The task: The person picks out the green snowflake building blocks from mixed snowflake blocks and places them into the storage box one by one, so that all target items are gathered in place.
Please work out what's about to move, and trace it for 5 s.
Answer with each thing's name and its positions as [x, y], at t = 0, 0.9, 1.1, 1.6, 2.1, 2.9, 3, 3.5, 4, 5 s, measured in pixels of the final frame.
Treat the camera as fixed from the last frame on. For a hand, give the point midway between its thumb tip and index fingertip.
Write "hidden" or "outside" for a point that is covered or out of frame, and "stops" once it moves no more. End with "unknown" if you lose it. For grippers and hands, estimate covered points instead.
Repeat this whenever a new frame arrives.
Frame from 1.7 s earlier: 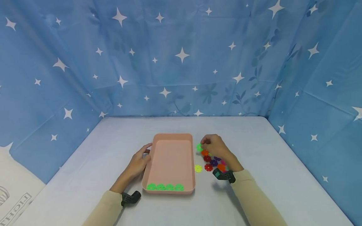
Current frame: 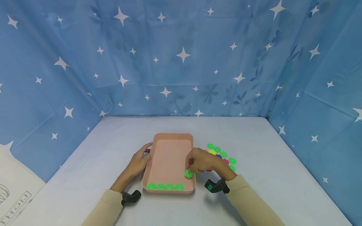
green snowflake block: [189, 174] [189, 185] stops
right hand: [191, 172] [191, 182] [191, 182] [190, 184] [191, 171] [203, 145] [204, 143] [212, 142] [213, 145] [215, 145]

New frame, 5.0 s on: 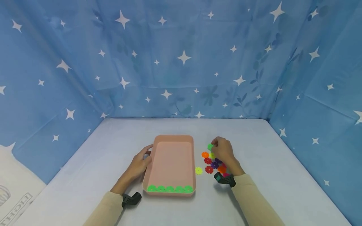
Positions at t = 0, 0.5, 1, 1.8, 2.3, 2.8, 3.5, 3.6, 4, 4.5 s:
green snowflake block: [211, 147] [203, 143] [188, 146] [165, 166] [160, 175] [156, 178] [153, 180] stops
right hand: [215, 147] [207, 142] [191, 146] [168, 164] [162, 172] [161, 176] [158, 181] stops

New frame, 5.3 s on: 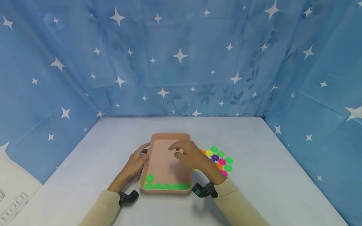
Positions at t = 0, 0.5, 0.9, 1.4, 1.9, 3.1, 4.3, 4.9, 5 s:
green snowflake block: [214, 149] [214, 149] [214, 149] [214, 149] [214, 149] [213, 143] [197, 141] [185, 148] [182, 150]
right hand: [175, 152] [197, 136] [207, 134] [215, 136] [218, 144] [216, 142] [197, 141] [185, 148] [182, 150]

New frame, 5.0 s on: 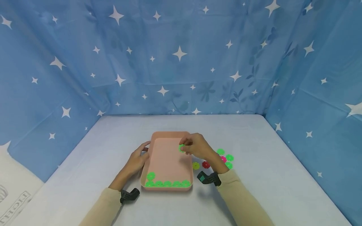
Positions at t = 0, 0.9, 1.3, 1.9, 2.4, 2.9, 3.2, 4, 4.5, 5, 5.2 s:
green snowflake block: [182, 148] [163, 170] [160, 174] [160, 176] stops
right hand: [182, 148] [165, 167] [163, 172] [162, 174] [161, 174] [160, 175] [161, 175] [174, 157] [194, 149] [216, 145] [222, 147]

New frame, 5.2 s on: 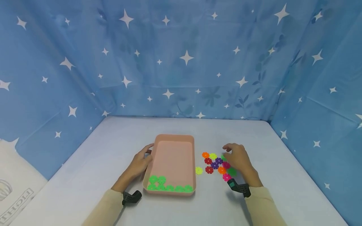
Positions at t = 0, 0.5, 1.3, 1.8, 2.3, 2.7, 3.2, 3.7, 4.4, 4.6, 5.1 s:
green snowflake block: [225, 158] [224, 157] [224, 155] [217, 144] [197, 148] [185, 158] [176, 168] [173, 175] [172, 180] stops
right hand: [226, 152] [227, 158] [228, 156] [220, 143] [200, 147] [187, 156] [178, 167] [174, 174] [173, 179] stops

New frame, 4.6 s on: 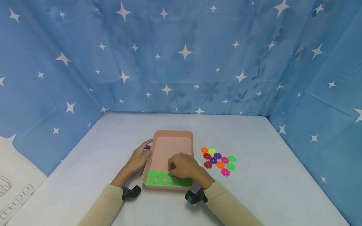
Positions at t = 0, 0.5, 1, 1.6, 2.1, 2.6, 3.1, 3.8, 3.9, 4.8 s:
right hand: [172, 174] [171, 174] [170, 172] [169, 173] [170, 172] [180, 156] [199, 148] [224, 149] [227, 150] [234, 160]

